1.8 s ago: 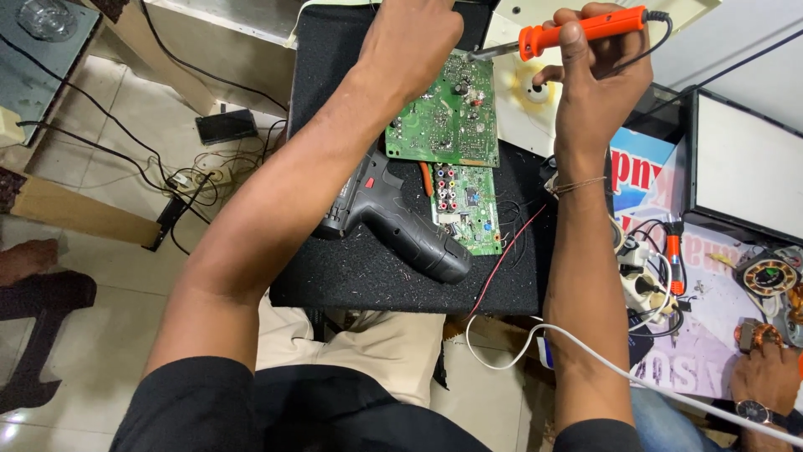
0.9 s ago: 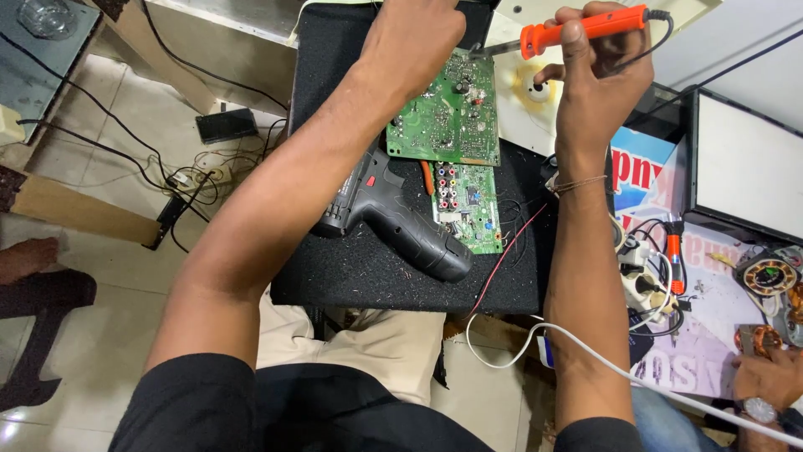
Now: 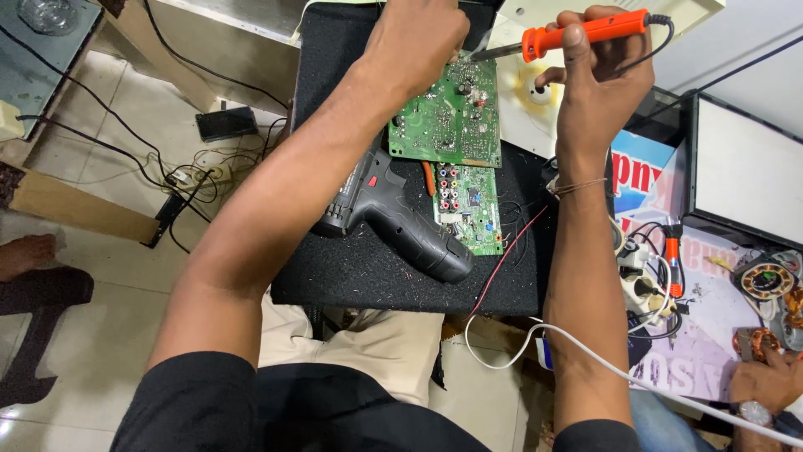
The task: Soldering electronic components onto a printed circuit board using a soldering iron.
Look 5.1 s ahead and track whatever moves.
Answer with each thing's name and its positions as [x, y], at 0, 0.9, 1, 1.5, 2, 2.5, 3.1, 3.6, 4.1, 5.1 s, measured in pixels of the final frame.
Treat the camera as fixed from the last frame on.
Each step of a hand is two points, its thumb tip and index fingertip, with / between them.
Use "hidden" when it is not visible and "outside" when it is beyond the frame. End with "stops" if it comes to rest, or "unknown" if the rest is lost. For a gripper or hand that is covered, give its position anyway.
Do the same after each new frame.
thin solder wire: hidden outside outside outside outside outside outside outside [392, 3] hidden
left hand: [420, 41]/[432, 57] [458, 49]/[450, 52] [458, 49]/[449, 51] [449, 43]/[447, 52] [448, 44]/[449, 54] [455, 49]/[450, 54] [457, 50]/[449, 53] [464, 53]/[453, 51] [432, 36]/[455, 42] [427, 36]/[443, 54]

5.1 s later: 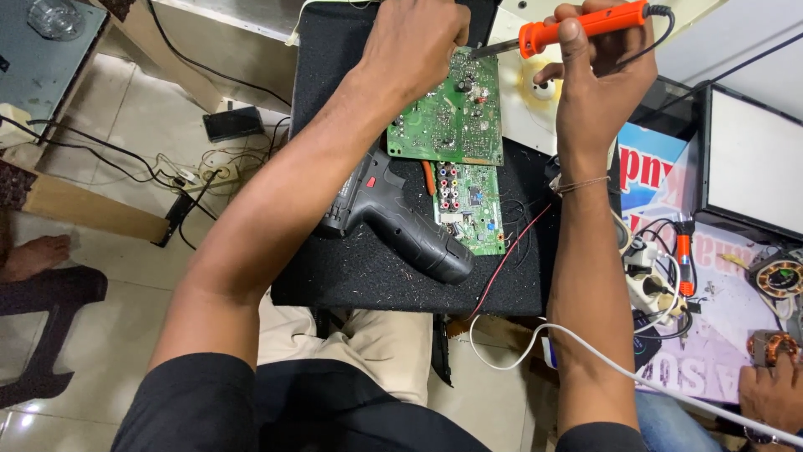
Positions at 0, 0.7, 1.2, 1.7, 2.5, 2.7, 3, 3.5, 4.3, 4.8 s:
left hand: [425, 35]/[441, 52] [440, 30]/[449, 49] [429, 32]/[437, 56] [421, 43]/[435, 54] [425, 45]/[442, 50] [430, 42]/[443, 50] [431, 42]/[444, 48] [432, 48]/[444, 42] [423, 42]/[439, 48] [442, 30]/[452, 36]

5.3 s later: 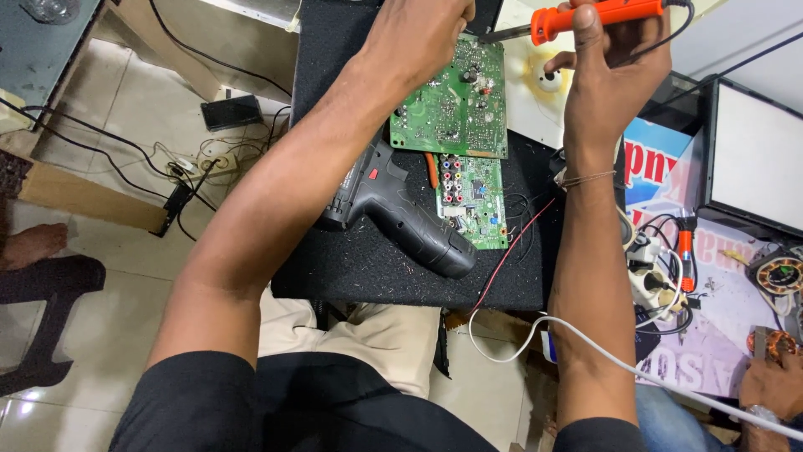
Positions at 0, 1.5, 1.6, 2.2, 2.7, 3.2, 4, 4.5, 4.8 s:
left hand: [447, 14]/[456, 25] [457, 32]/[461, 34] stops

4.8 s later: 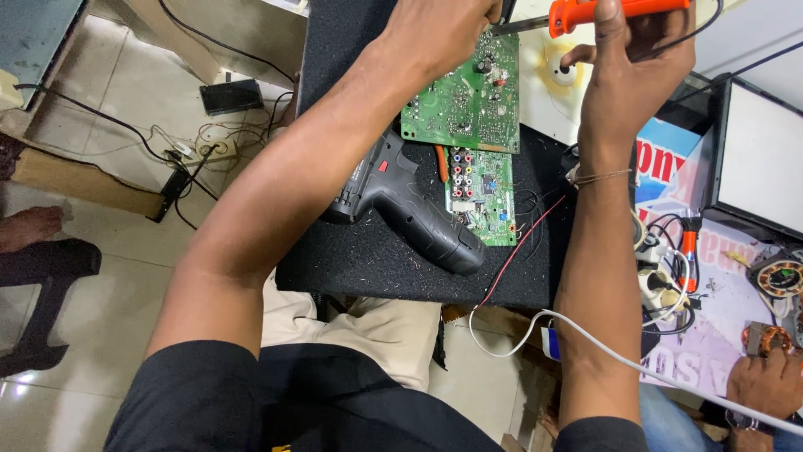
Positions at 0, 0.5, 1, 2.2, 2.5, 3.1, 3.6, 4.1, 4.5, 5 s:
left hand: [473, 16]/[479, 26] [461, 10]/[473, 29] [466, 10]/[476, 31] [477, 12]/[484, 23] [465, 12]/[482, 25] [469, 14]/[482, 20] [459, 7]/[488, 14] [451, 7]/[467, 8] [474, 2]/outside [479, 11]/[489, 5]
right hand: [609, 0]/[630, 0] outside outside outside/[639, 1] [608, 1]/outside [613, 0]/outside [619, 0]/outside outside outside [619, 0]/outside

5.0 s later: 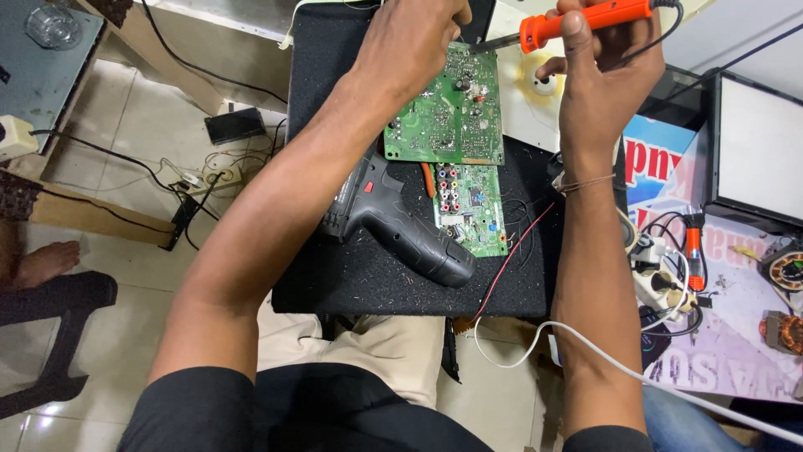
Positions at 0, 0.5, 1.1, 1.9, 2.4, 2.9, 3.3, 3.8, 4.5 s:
thin solder wire: [463, 34] [462, 39] [427, 27] [380, 10] [381, 10] [380, 9] [382, 7] [381, 11] [462, 31]

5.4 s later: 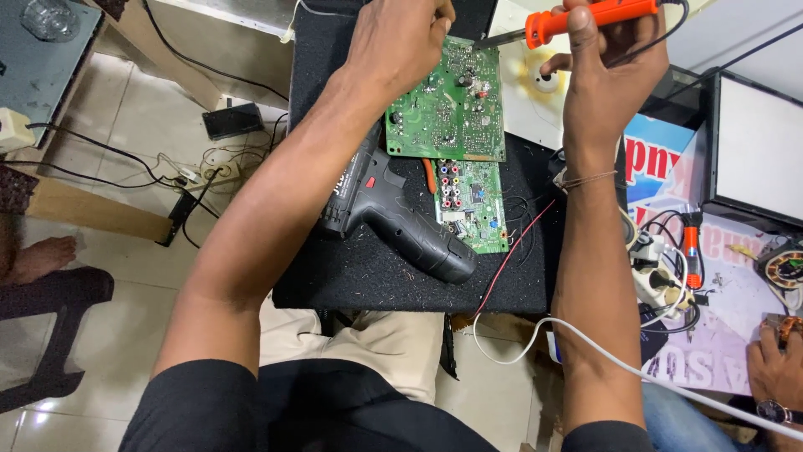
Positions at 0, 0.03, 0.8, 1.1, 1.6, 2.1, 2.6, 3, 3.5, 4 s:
thin solder wire: [329, 15] [330, 16] [329, 26] [333, 23] [336, 22] [332, 22] [330, 27] [328, 26] [326, 30] [329, 38]
left hand: [442, 22]/[440, 26] [442, 23]/[438, 30] [447, 21]/[443, 23] [453, 36]/[456, 37] [451, 38]/[451, 47] [443, 39]/[448, 47] [441, 43]/[454, 44] [437, 38]/[450, 44] [438, 40]/[451, 41] [462, 41]/[459, 38]
right hand: [581, 11]/[603, 0] [580, 12]/[602, 1] [584, 10]/[608, 9] [585, 9]/[606, 21] [580, 8]/[596, 42] [582, 6]/[600, 34] [583, 6]/[601, 41] [582, 6]/[596, 39] [582, 7]/[598, 33] [585, 6]/[599, 32]

